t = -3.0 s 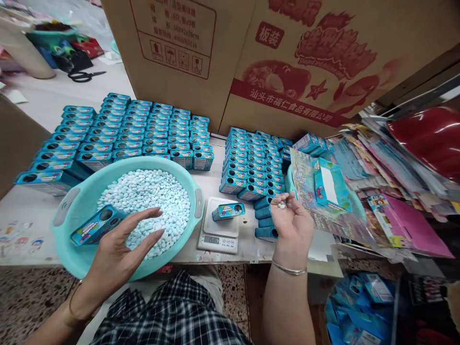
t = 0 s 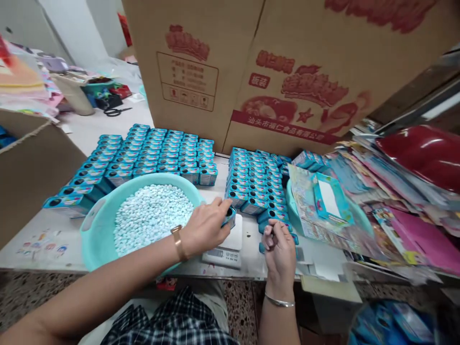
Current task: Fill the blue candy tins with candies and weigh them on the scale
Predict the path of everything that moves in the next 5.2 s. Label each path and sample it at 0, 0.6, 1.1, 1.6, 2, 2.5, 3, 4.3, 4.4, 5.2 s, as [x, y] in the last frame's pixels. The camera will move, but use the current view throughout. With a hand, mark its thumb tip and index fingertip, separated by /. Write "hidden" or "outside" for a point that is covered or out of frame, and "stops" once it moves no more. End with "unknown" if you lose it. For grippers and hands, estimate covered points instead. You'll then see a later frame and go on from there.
blue candy tin: [228, 218] [230, 224] [230, 224] [230, 224] [232, 221] [234, 217] [234, 219] [232, 221] [233, 221] [223, 205]
handful of pale blue candies: hidden hidden hidden [161, 224] [226, 206] [248, 207] [267, 204] [268, 211] [269, 213] [248, 225]
right hand: [277, 222]/[271, 222] [204, 229]/[197, 228] [150, 240]/[151, 236] [168, 213]/[164, 211] [228, 196]/[227, 197] [258, 194]/[253, 198] [269, 196]/[270, 203] [269, 202]/[269, 207] [271, 204]/[271, 210] [249, 212]/[249, 212]

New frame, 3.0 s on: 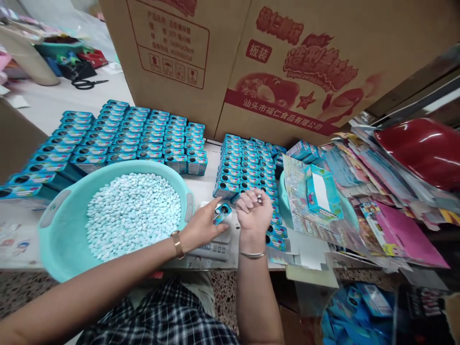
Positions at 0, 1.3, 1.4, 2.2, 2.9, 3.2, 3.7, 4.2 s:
blue candy tin: [222, 213] [219, 216] [220, 216] [210, 199] [224, 212] [219, 217] stops
handful of pale blue candies: [258, 199] [258, 207] [260, 209] [236, 220] [251, 212] [264, 217] [273, 223] [267, 223]
left hand: [226, 223]/[223, 197] [221, 229]/[222, 200] [220, 232]/[222, 203] [229, 219]/[237, 221] [218, 219]/[222, 208] [220, 229]/[219, 191] [192, 212]/[194, 187] [218, 212]/[223, 204]
right hand: [261, 191]/[261, 198] [261, 197]/[260, 202] [262, 199]/[261, 205] [238, 205]/[238, 206] [254, 201]/[255, 202] [265, 203]/[268, 205] [277, 205]/[274, 204] [271, 207]/[269, 206]

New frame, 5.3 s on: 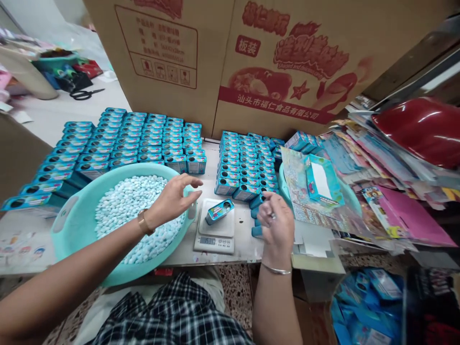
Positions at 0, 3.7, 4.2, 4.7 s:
handful of pale blue candies: [272, 214] hidden hidden [185, 205]
left hand: [201, 191]/[202, 187] outside outside outside

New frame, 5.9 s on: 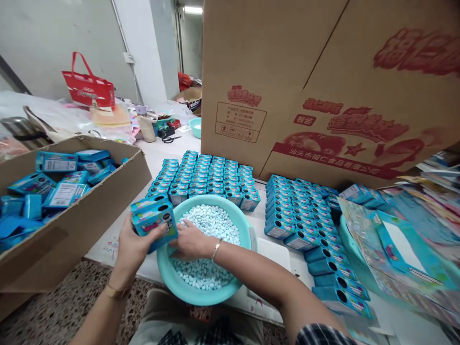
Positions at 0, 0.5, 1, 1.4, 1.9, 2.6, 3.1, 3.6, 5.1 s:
blue candy tin: [157, 226] [194, 235] [205, 230] [203, 224] [203, 226] [203, 226] [202, 228] [202, 245] [203, 234]
blue candy tin: [149, 207] [194, 225] [204, 220] [199, 213] [199, 215] [202, 215] [201, 217] [201, 234] [204, 220]
left hand: [163, 222]/[148, 210] [189, 242]/[192, 227] [203, 236]/[202, 222] [206, 229]/[201, 209] [204, 231]/[200, 212] [205, 233]/[204, 214] [205, 234]/[204, 215] [195, 249]/[200, 233] [208, 241]/[204, 216]
right hand: [175, 254]/[175, 246] [210, 227]/[208, 222] [220, 208]/[216, 211] [218, 194]/[216, 199] [216, 191]/[213, 197] [214, 196]/[210, 202] [207, 201]/[203, 208] [214, 219]/[212, 220] [224, 201]/[218, 205]

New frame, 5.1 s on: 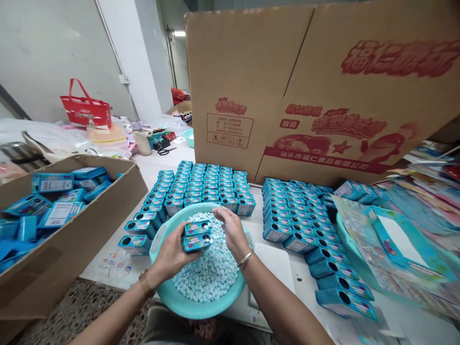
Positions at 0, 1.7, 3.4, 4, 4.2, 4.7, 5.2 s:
blue candy tin: [196, 242] [287, 261] [289, 249] [291, 253] [290, 254] [286, 254] [285, 252]
blue candy tin: [197, 228] [291, 241] [199, 227] stops
handful of pale blue candies: hidden hidden [260, 236] [310, 246] [311, 243] [327, 245] [325, 247]
left hand: [202, 249]/[197, 224] [294, 269]/[289, 234] [202, 233]/[194, 215] [295, 271]/[297, 243] [295, 267]/[298, 246] [289, 264]/[286, 236] [284, 262]/[283, 238]

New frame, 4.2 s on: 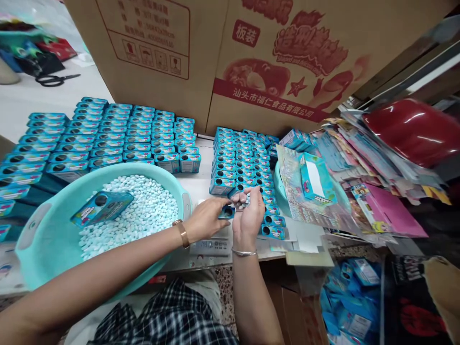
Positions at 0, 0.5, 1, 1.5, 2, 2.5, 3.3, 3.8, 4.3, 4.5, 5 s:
blue candy tin: [226, 212] [221, 213] [220, 212] [224, 207] [200, 185] [190, 177] [193, 170] stops
blue candy tin: [103, 208] [103, 208] [103, 208] [103, 208] [103, 208] hidden hidden [94, 212] [220, 213] [224, 217] [223, 219]
handful of pale blue candies: [244, 201] [258, 200] [257, 202] [273, 206] [283, 215] [277, 220] [262, 218] [246, 213] [266, 225] [272, 228] [268, 215]
left hand: [229, 222]/[235, 202] [223, 221]/[224, 194] [218, 221]/[220, 197] [222, 221]/[236, 212] [205, 183]/[203, 166] [194, 167]/[189, 167] unknown
right hand: [259, 187]/[247, 193] [271, 185]/[261, 194] [270, 186]/[259, 195] [287, 192]/[275, 200] [292, 203]/[285, 209] [285, 206]/[280, 214] [269, 202]/[263, 211] [250, 199]/[251, 206] [273, 211]/[273, 215] [282, 217]/[279, 220] [277, 200]/[273, 207]

